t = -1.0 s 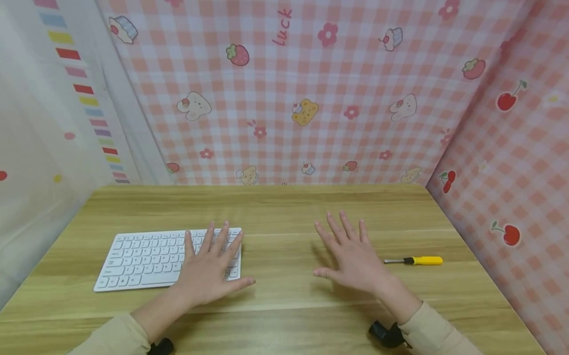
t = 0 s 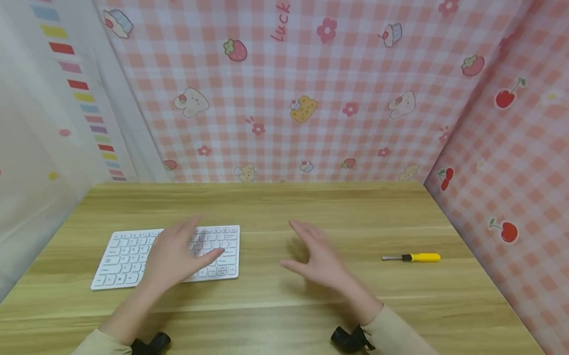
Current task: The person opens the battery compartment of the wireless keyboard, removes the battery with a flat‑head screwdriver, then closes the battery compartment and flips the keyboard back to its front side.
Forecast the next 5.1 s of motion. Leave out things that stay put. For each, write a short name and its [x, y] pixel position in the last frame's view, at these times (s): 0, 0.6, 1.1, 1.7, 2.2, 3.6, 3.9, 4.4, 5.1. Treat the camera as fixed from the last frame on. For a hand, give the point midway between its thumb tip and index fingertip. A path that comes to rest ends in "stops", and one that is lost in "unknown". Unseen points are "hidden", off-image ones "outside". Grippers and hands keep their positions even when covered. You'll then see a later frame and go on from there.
white wireless keyboard: [169, 256] [169, 256] [169, 256] [169, 256] [181, 253] [258, 239] [271, 241] [277, 246] [276, 246]
left hand: [213, 230] [126, 228] [116, 251] [120, 263] [131, 260] [204, 241] [217, 242] [223, 245] [222, 247]
right hand: [285, 238] [255, 244] [240, 249] [238, 248] [246, 243] [315, 235] [326, 238] [329, 241] [329, 241]

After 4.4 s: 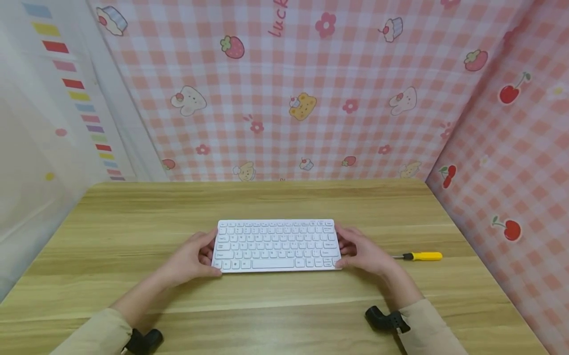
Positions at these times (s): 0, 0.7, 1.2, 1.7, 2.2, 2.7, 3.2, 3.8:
left hand: [222, 245] [221, 247] [230, 236] [280, 237] [314, 241] unknown
right hand: [330, 240] [330, 240] [329, 240] [330, 240] [330, 241] [331, 242] [332, 242] [347, 222]

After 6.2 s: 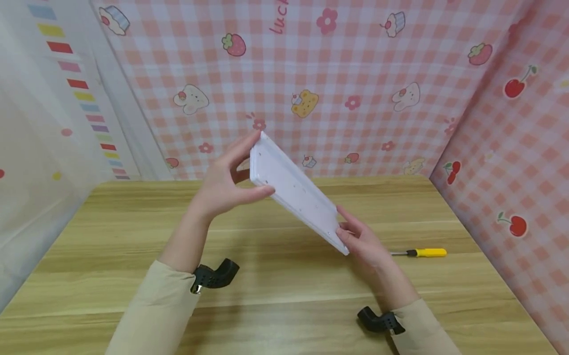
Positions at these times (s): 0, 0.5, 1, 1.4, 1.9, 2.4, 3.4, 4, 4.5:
white wireless keyboard: [299, 195] [290, 211] [287, 223] [282, 229] [282, 243] [282, 250] stops
small white battery cover: hidden [334, 203] [334, 204] [327, 206] [323, 217] [323, 224] [323, 226] stops
left hand: [266, 161] [244, 192] [236, 214] [232, 224] [232, 240] [232, 247] [233, 250] [233, 252] [236, 242]
right hand: [333, 218] [337, 218] [339, 220] [335, 223] [332, 231] [332, 237] stops

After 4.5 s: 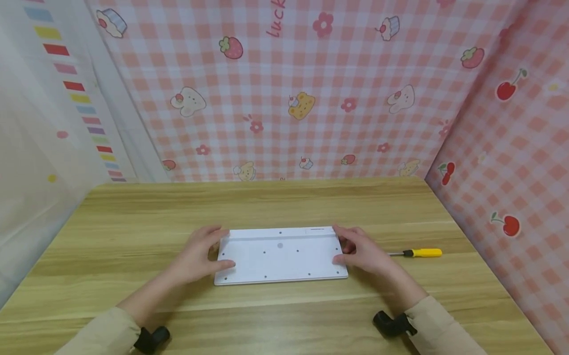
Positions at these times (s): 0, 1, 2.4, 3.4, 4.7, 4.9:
small white battery cover: [319, 230] [318, 229] [318, 229] [323, 221] [356, 217] [357, 218]
left hand: [234, 244] [276, 224] [278, 231] stops
right hand: [330, 238] [317, 227] [316, 227] [322, 218] [353, 212] [358, 209]

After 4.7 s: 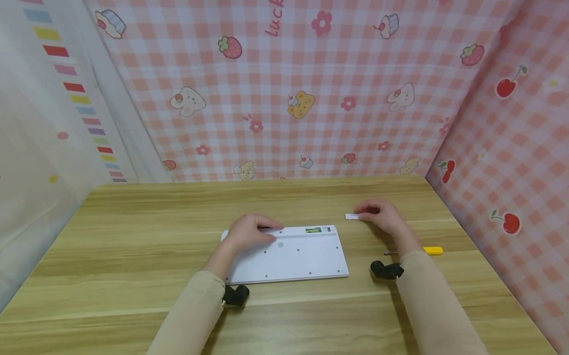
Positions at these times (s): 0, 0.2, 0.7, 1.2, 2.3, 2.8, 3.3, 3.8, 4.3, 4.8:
yellow-handled screwdriver: [427, 250] [427, 250] [427, 250] [427, 250] [413, 251] [399, 236] [372, 222] [359, 210] [350, 211] [343, 212]
right hand: [353, 211] [358, 208] [377, 218] [401, 236] [414, 245] [401, 233] [377, 220] [367, 209] [359, 201] [349, 202]

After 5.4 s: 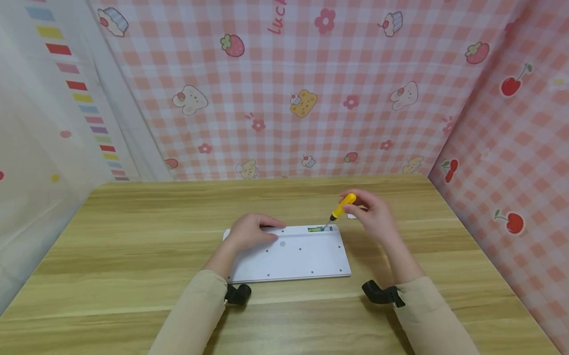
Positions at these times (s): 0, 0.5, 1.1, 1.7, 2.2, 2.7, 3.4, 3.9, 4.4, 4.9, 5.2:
yellow-handled screwdriver: [339, 211] [335, 211] [343, 212] [350, 215] [335, 213] [349, 211] [347, 215] [352, 219] [337, 213] [353, 212] [375, 216]
right hand: [338, 199] [331, 199] [345, 203] [357, 204] [343, 202] [353, 201] [353, 204] [359, 208] [348, 203] [363, 203] [384, 209]

